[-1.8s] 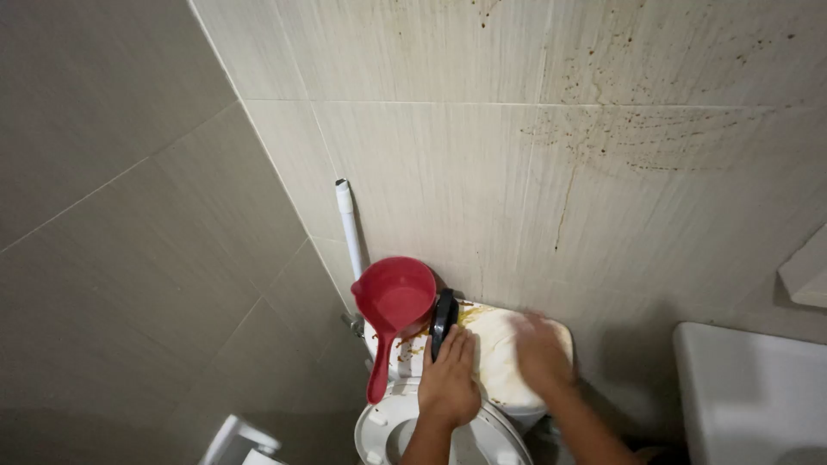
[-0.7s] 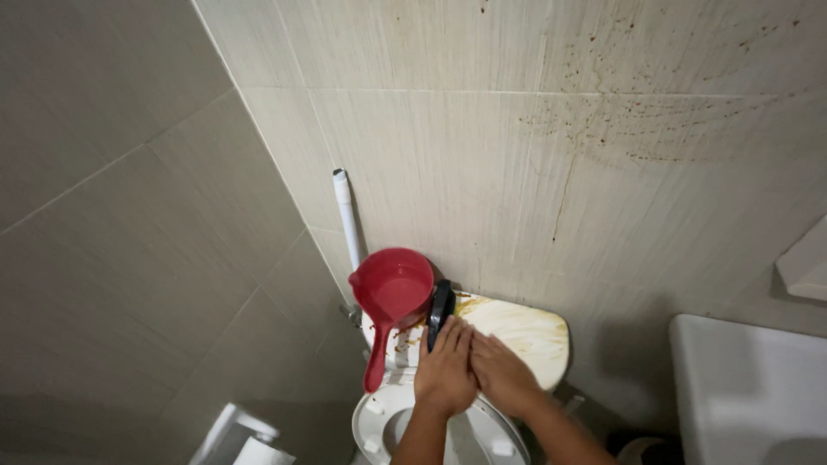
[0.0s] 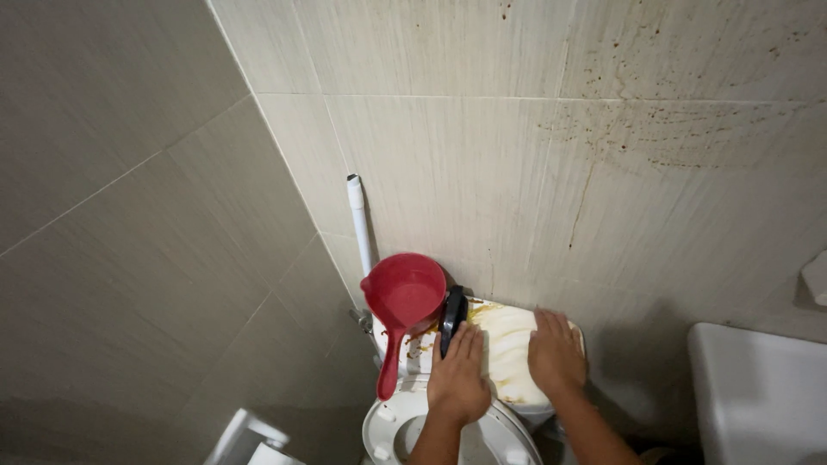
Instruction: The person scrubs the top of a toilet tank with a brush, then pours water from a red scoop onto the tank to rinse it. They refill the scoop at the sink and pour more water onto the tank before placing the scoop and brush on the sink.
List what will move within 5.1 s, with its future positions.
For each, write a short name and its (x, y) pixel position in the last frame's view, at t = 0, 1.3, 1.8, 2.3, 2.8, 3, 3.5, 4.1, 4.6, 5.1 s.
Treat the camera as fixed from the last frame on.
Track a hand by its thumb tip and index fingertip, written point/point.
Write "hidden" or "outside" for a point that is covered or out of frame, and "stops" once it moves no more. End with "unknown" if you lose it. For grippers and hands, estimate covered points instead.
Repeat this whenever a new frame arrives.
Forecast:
red plastic scoop: (404, 296) (404, 296) (404, 296) (404, 296) (400, 304) (401, 304) (383, 314) (350, 320) (334, 324) (333, 327)
black scrub brush with yellow bristles: (452, 319) (452, 319) (452, 319) (452, 319) (452, 319) (458, 334) (509, 333) (520, 336) stops
pink soap bar: hidden hidden (518, 350) (511, 343) (504, 336) (480, 328) (520, 330) (436, 338) hidden hidden
left hand: (482, 382)/(476, 331) (478, 378)/(498, 346) (471, 381)/(484, 342) (445, 363)/(426, 321) (407, 366)/(366, 344) (403, 362)/(391, 358) (380, 374)/(373, 375) (352, 383)/(340, 382) (340, 386)/(328, 383) (339, 387)/(327, 382)
right hand: (534, 333)/(539, 310) (505, 351)/(500, 331) (511, 353)/(522, 328) (525, 356)/(529, 330) (487, 332)/(494, 330) (452, 325)/(469, 324) (500, 333)/(515, 328) (431, 342)/(433, 316) (403, 329)/(396, 320) (440, 316)/(447, 295)

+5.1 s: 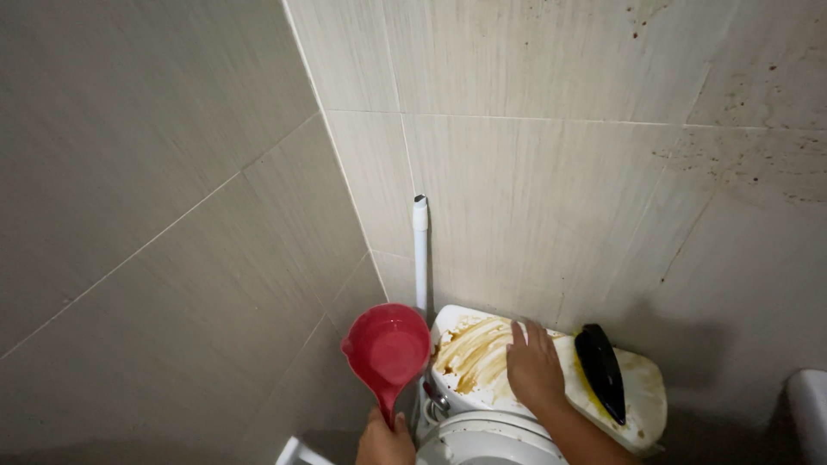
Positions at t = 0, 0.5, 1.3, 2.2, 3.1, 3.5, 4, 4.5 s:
red plastic scoop: (388, 350) (379, 350) (389, 353) (424, 366) (405, 365) (413, 372) (437, 374) (450, 387)
left hand: (398, 417)/(383, 410) (390, 419)/(373, 412) (398, 424)/(386, 418) (429, 441)/(419, 434) (414, 440)/(405, 429) (420, 449)/(408, 434) (442, 457)/(431, 447) outside/(439, 452)
right hand: (507, 346)/(513, 324) (430, 368)/(423, 344) (497, 342)/(497, 317) (512, 378)/(500, 358) (464, 383)/(454, 355) (515, 360)/(515, 331) (511, 391)/(506, 359) (535, 394)/(529, 380)

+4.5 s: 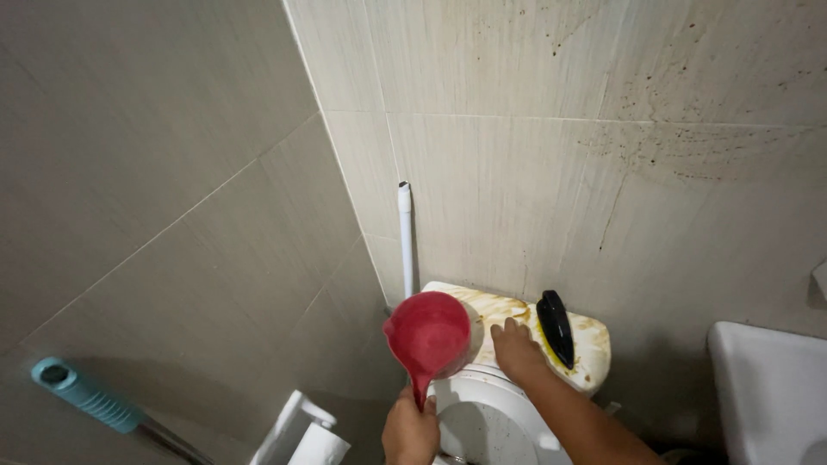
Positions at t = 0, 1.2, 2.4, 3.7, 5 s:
red plastic scoop: (428, 337) (453, 307) (443, 308) (460, 325) (467, 370)
pink soap bar: hidden (495, 337) (503, 336) (531, 343) (500, 338)
left hand: (429, 400)/(418, 390) (436, 368)/(428, 346) (443, 370)/(429, 345) (463, 387)/(454, 368) (444, 459)/(435, 421)
right hand: (503, 346)/(499, 336) (484, 307)/(477, 307) (502, 291)/(500, 308) (523, 318)/(515, 315) (490, 334)/(496, 329)

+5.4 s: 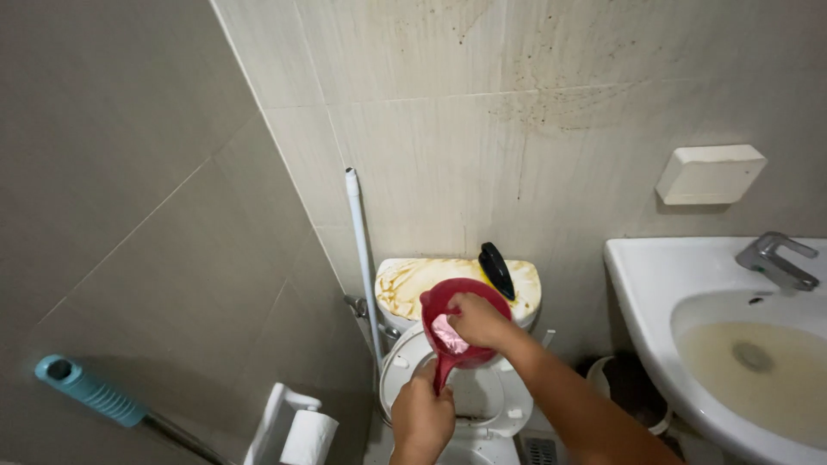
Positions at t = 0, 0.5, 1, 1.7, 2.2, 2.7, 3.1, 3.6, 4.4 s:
red plastic scoop: (463, 324) (514, 310) (620, 282) (692, 272) (705, 266) stops
pink soap bar: (448, 333) (490, 321) (567, 304) (673, 280) (686, 267) stops
left hand: (447, 387)/(436, 360) (499, 372)/(485, 343) (620, 337)/(607, 310) (701, 321)/(681, 299) (719, 291)/(701, 240) (677, 276)/(656, 228) (580, 282)/(556, 235) (492, 289)/(471, 256) (481, 308)/(452, 277)
right hand: (448, 319)/(450, 308) (491, 322)/(492, 318) (607, 285)/(610, 287) (706, 274)/(708, 279) (713, 265)/(708, 257) (683, 273)/(690, 233) (602, 283)/(607, 242) (529, 294)/(539, 257) (508, 282)/(529, 253)

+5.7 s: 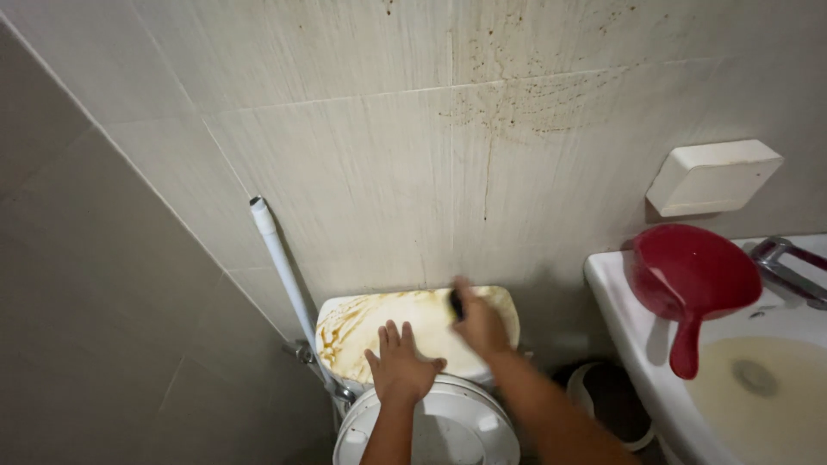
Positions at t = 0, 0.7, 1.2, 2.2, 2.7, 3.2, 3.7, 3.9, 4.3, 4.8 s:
black scrub brush with yellow bristles: (457, 307) (450, 295) (425, 296) (408, 325) (463, 312) (491, 311) (510, 303) (467, 340) (499, 295) (488, 296)
left hand: (444, 362)/(401, 322) (438, 353)/(396, 323) (438, 354)/(394, 325) (425, 347)/(397, 325) (424, 354)/(400, 329) (427, 353)/(407, 336) (441, 359)/(402, 326) (450, 362)/(405, 324) (459, 363)/(404, 325) (460, 359)/(406, 323)
right hand: (454, 327)/(459, 277) (452, 316)/(447, 265) (435, 311)/(415, 273) (419, 338)/(404, 297) (469, 331)/(461, 286) (488, 334)/(494, 286) (504, 324)/(514, 275) (478, 361)/(471, 310) (503, 318)/(500, 269) (493, 319)/(491, 267)

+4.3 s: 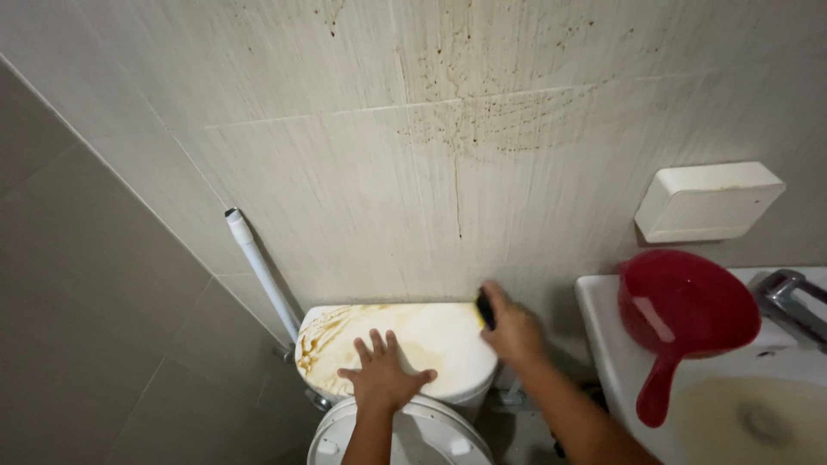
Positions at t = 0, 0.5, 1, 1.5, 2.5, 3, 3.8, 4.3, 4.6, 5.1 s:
black scrub brush with yellow bristles: (486, 310) (474, 310) (447, 319) (426, 342) (420, 363) (476, 311) (497, 307) (441, 313) (478, 301) (481, 301)
left hand: (435, 378)/(385, 334) (437, 374)/(388, 332) (415, 357)/(389, 328) (402, 355)/(391, 328) (418, 363)/(397, 326) (411, 354)/(396, 326) (414, 348)/(400, 322) stops
right hand: (487, 334)/(487, 282) (476, 335)/(478, 280) (448, 347)/(448, 292) (427, 368)/(427, 313) (427, 382)/(428, 326) (481, 331)/(477, 279) (506, 327)/(490, 283) (449, 337)/(432, 288) (486, 326)/(476, 275) (490, 329)/(497, 294)

